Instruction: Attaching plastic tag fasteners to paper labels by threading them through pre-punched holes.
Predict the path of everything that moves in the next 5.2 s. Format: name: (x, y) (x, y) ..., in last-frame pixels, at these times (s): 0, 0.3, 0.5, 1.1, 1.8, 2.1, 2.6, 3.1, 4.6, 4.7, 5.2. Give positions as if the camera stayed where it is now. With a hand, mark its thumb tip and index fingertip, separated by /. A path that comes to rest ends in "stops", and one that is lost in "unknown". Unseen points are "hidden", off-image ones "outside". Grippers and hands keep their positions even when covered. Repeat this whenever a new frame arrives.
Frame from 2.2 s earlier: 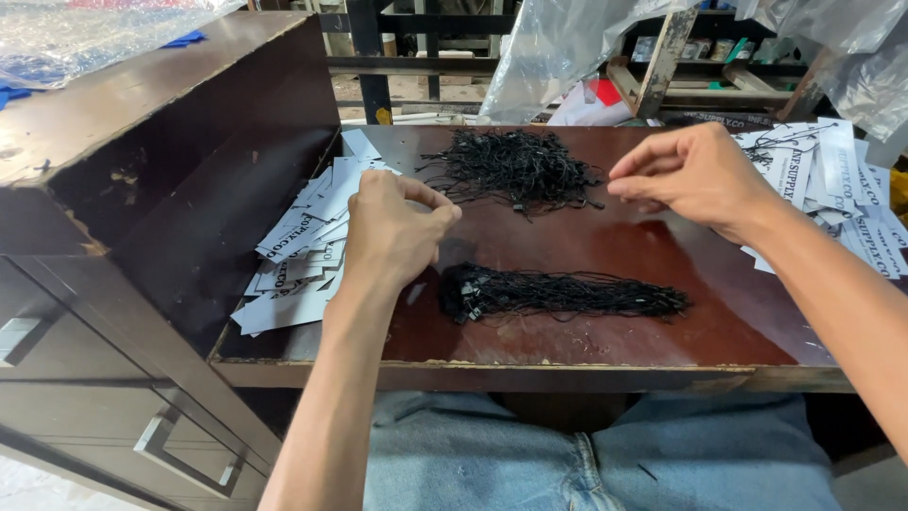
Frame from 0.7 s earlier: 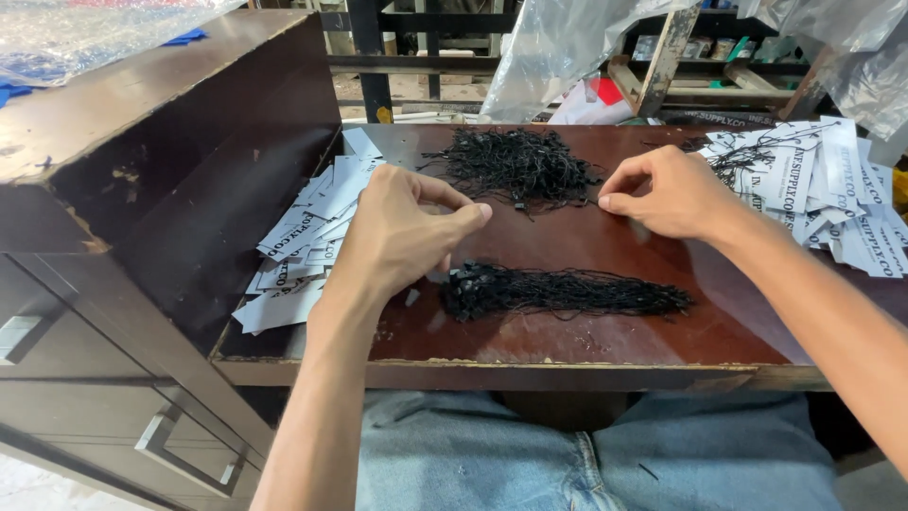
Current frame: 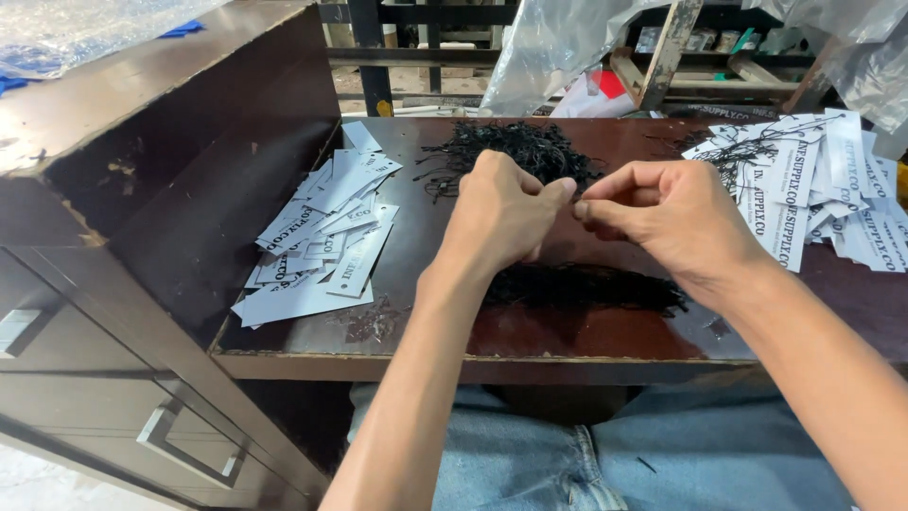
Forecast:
black string tag fastener: (575, 202) (566, 201) (555, 205) (541, 193) (542, 199) (539, 211) (542, 220) (557, 252) hidden hidden hidden
left hand: (568, 180)/(542, 249) (556, 195)/(573, 215) (547, 198)/(561, 224) (499, 201)/(518, 197) (472, 203)/(483, 222) (462, 213)/(467, 237) (462, 216)/(459, 235) (478, 249)/(472, 253) (508, 199)/(509, 216) (505, 203)/(504, 228) (512, 200)/(508, 211)
right hand: (576, 211)/(579, 204) (563, 223)/(560, 187) (554, 233)/(534, 180) (576, 190)/(568, 184) (605, 203)/(600, 197) (613, 223)/(611, 214) (621, 233)/(621, 230) (658, 265)/(653, 269) (636, 248)/(624, 231) (613, 239)/(603, 233) (506, 221)/(506, 202)

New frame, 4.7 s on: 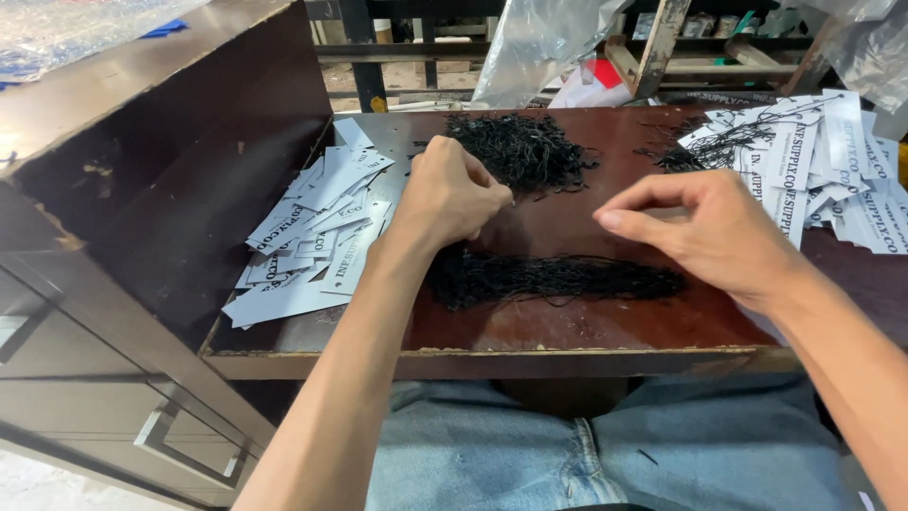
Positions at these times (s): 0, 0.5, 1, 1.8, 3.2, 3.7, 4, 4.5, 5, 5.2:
black string tag fastener: (515, 199) (503, 202) (503, 191) (489, 193) (527, 207) (549, 244) (552, 258) (556, 264) hidden hidden
left hand: (496, 195)/(496, 220) (502, 191)/(499, 203) (474, 192)/(480, 198) (449, 196)/(465, 197) (460, 201)/(449, 212) (478, 239)/(465, 245) (472, 255)/(462, 255) (486, 248)/(467, 262) (439, 165)/(442, 188) (449, 182)/(435, 182)
right hand: (606, 228)/(596, 223) (497, 213)/(497, 194) (534, 196)/(530, 162) (525, 202)/(527, 196) (604, 218)/(608, 218) (638, 248)/(626, 247) (650, 261)/(639, 268) (655, 270)/(637, 270) (591, 224)/(587, 224) (593, 221)/(591, 224)

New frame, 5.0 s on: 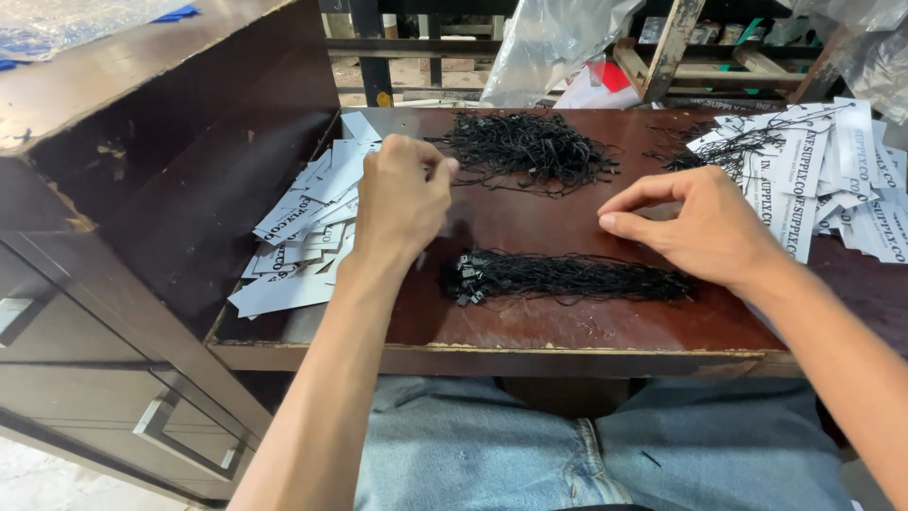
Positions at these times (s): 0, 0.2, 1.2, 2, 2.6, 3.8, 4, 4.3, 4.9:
black string tag fastener: hidden (473, 180) (480, 169) (471, 174) (456, 177) (512, 189) (518, 194) (513, 191) (545, 236)
left hand: (453, 160)/(454, 184) (460, 179)/(446, 178) (483, 154)/(485, 151) (466, 140)/(470, 147) (420, 132)/(427, 132) (431, 151)/(441, 163) (449, 151)/(457, 166) (438, 156)/(451, 156) (465, 201)/(470, 208)
right hand: (604, 225)/(600, 224) (606, 222)/(604, 225) (480, 184)/(459, 153) (471, 199)/(455, 154) (473, 182)/(468, 178) (600, 197)/(593, 192) (604, 202)/(602, 199) (575, 207)/(570, 198) (631, 237)/(630, 246)

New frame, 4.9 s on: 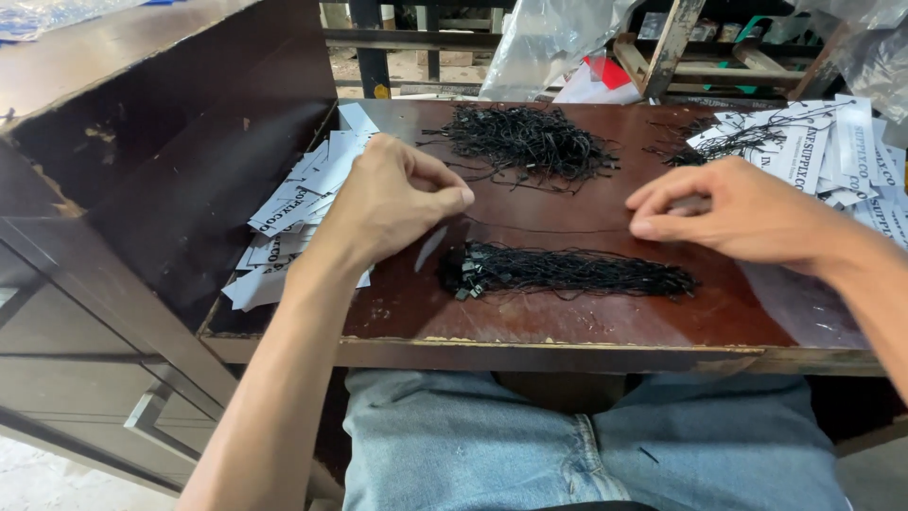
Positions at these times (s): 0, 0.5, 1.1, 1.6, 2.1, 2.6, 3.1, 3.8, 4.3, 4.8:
black string tag fastener: (546, 230) (570, 252) hidden hidden hidden hidden hidden hidden hidden hidden
black string tag fastener: hidden hidden (481, 179) (486, 178) (500, 169) (498, 172) (518, 183) (536, 181) (549, 173) (548, 178)
left hand: (466, 193)/(471, 200) (483, 237)/(489, 243) (455, 180)/(457, 184) (464, 177)/(453, 179) (481, 143)/(484, 151) (479, 158)/(492, 144) (500, 177)/(514, 173) (483, 179)/(485, 170) (503, 190)/(502, 202) (462, 170)/(462, 173)
right hand: (633, 232)/(632, 240) (678, 255)/(669, 262) (645, 214)/(643, 229) (598, 178)/(595, 181) (510, 155)/(506, 165) (501, 156)/(519, 133) (518, 180)/(528, 140) (577, 170)/(582, 144) (592, 169)/(602, 158) (628, 170)/(642, 161)

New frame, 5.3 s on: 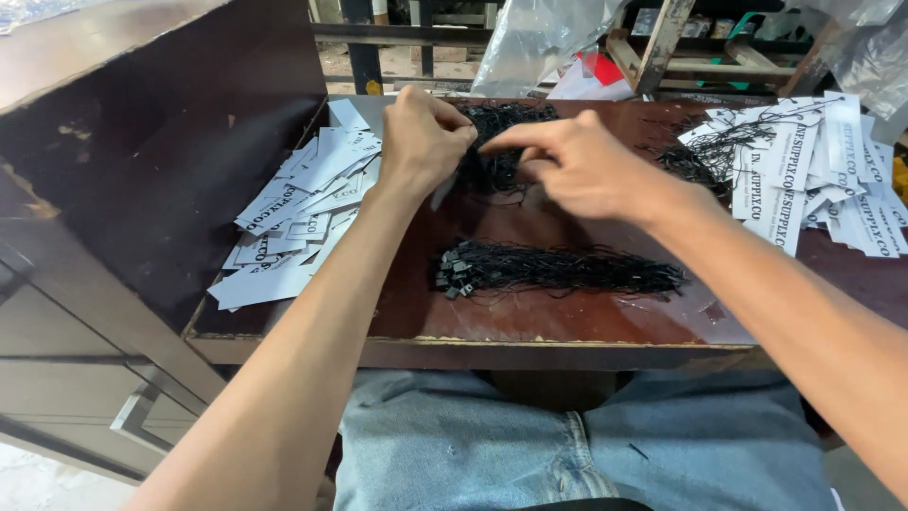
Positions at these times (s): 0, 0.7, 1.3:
black string tag fastener: (474, 159) (474, 185) (483, 187)
left hand: (463, 131)/(474, 131) (445, 126)/(455, 121) (447, 125)/(456, 121)
right hand: (522, 167)/(479, 151) (564, 153)/(543, 157) (569, 187)/(565, 174)

